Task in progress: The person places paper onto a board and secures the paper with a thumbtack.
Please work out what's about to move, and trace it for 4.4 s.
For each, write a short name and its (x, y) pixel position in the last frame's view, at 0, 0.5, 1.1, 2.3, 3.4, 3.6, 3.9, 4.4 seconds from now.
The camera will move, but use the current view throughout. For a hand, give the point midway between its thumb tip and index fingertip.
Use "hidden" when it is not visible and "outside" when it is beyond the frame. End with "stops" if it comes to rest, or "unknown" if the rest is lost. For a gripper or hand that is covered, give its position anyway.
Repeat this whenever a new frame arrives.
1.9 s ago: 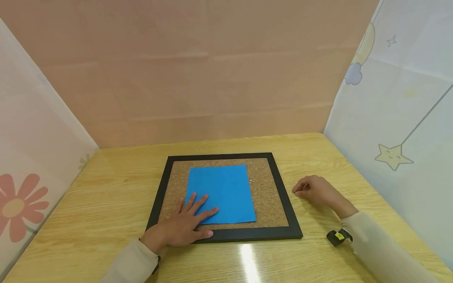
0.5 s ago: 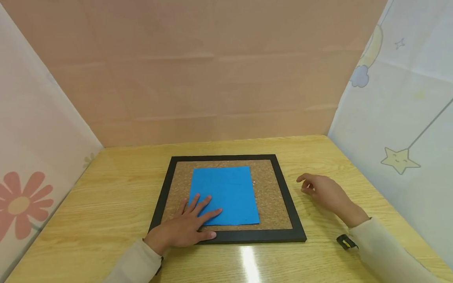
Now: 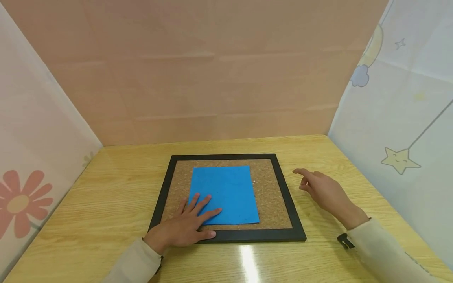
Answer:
right hand: (303, 182) (300, 182) (297, 187) (241, 174) stops

